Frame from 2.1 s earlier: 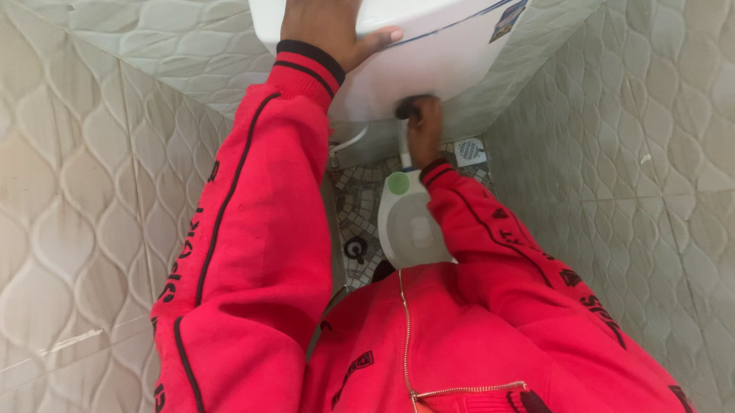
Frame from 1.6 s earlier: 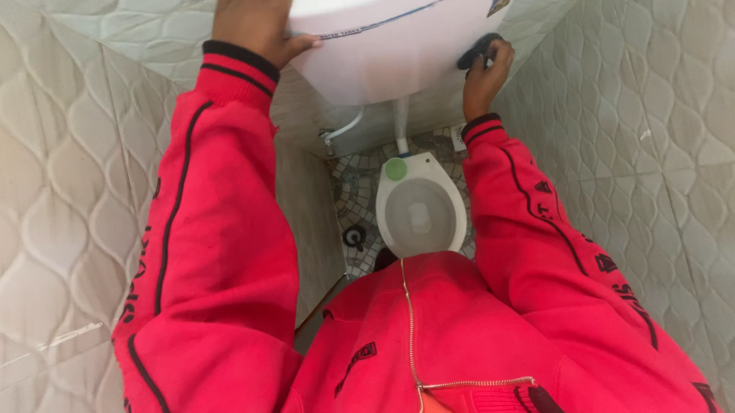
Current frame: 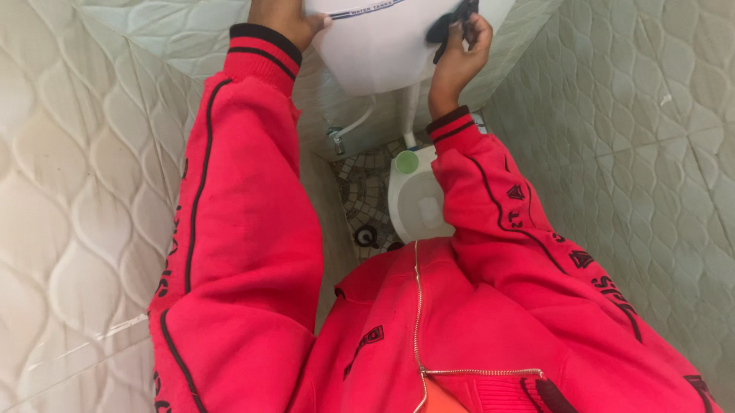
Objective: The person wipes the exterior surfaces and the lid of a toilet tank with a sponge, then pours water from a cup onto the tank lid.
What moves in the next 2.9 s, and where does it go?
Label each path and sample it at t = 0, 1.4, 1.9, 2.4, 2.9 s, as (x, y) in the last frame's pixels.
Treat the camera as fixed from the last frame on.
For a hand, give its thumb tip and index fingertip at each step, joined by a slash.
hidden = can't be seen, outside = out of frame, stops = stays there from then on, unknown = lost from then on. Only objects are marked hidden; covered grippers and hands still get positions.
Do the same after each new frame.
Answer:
dark scrubbing sponge: (449, 25) (395, 57) (468, 9) outside outside
right hand: (453, 25)/(466, 17) (398, 62)/(398, 53) (476, 3)/outside outside outside

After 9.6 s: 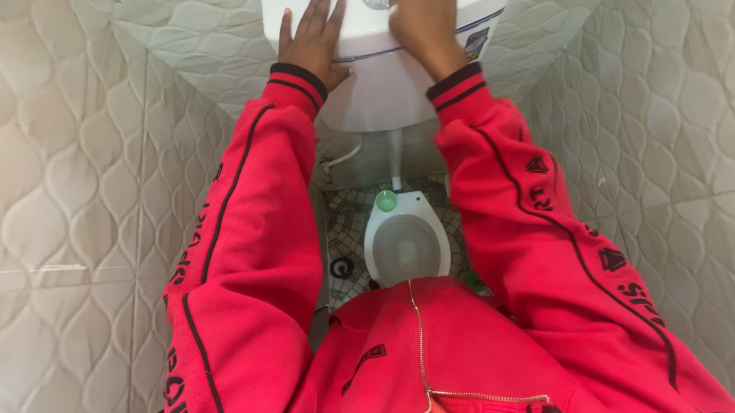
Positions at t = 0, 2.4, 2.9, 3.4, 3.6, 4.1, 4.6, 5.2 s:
dark scrubbing sponge: hidden (441, 31) (423, 33) (402, 35) (371, 36) (326, 41) (321, 37) (313, 32)
left hand: (350, 73)/outside (331, 61)/(322, 11) (326, 62)/(313, 2) (325, 66)/(311, 1) (325, 64)/outside (316, 69)/(315, 23) (328, 71)/(316, 13) (314, 48)/(318, 16)
right hand: (401, 6)/(404, 7) (451, 31)/(451, 18) unknown

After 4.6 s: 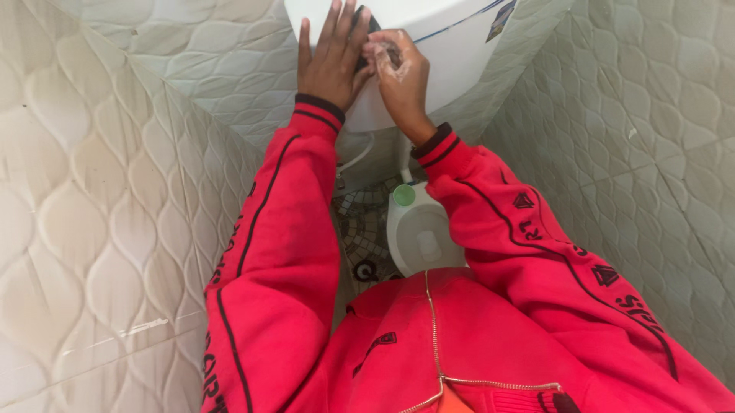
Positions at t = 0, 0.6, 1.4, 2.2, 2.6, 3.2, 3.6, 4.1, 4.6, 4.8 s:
dark scrubbing sponge: (367, 37) (360, 33) (375, 16) (298, 31) (300, 55) (322, 66) (311, 77) (336, 98) (373, 82) (388, 74)
left hand: (372, 70)/(362, 13) (358, 49)/(363, 16) (400, 23)/(369, 11) (304, 16)/(295, 14) (305, 61)/(310, 47) (342, 69)/(300, 69) (318, 81)/(287, 82) (343, 90)/(323, 107) (403, 84)/(352, 78) (401, 89)/(375, 63)
right hand: (376, 45)/(373, 38) (386, 58)/(370, 47) (435, 12)/(431, 12) (435, 16)/(432, 14) unknown

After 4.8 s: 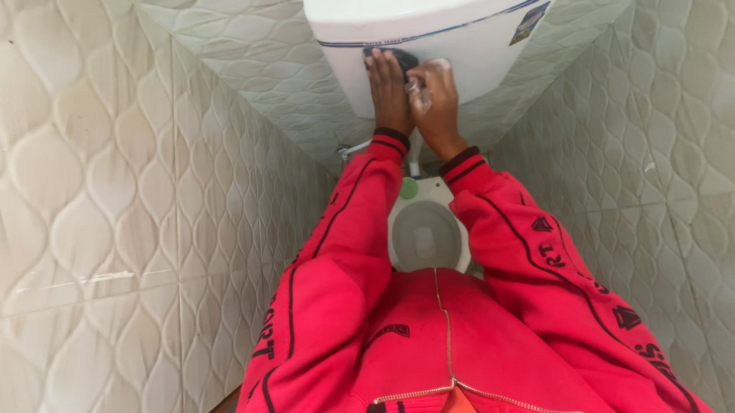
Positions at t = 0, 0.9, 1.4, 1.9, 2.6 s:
dark scrubbing sponge: (397, 64) (432, 40) (445, 22) (356, 38) (468, 24)
left hand: (409, 84)/(386, 53) (362, 57)/(345, 16) (341, 24)/outside (335, 22)/outside (334, 22)/outside
right hand: (421, 82)/(416, 69) (432, 45)/(450, 28) (451, 26)/(472, 8) (358, 48)/(363, 29) (475, 22)/(488, 11)

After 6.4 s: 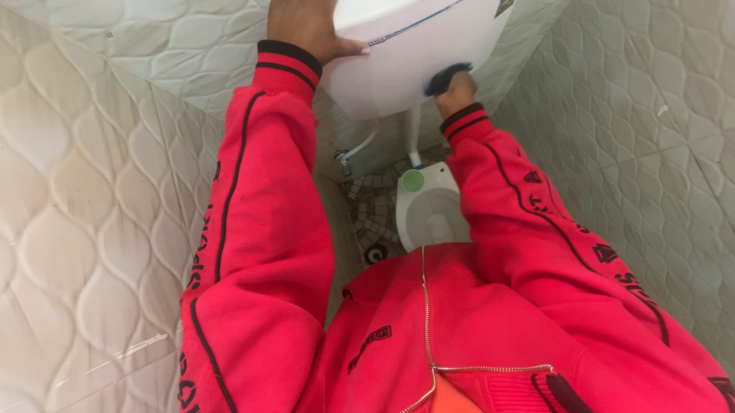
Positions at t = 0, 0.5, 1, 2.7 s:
dark scrubbing sponge: (446, 78) (502, 18) outside outside
right hand: (452, 70)/(449, 63) (525, 7)/outside outside outside

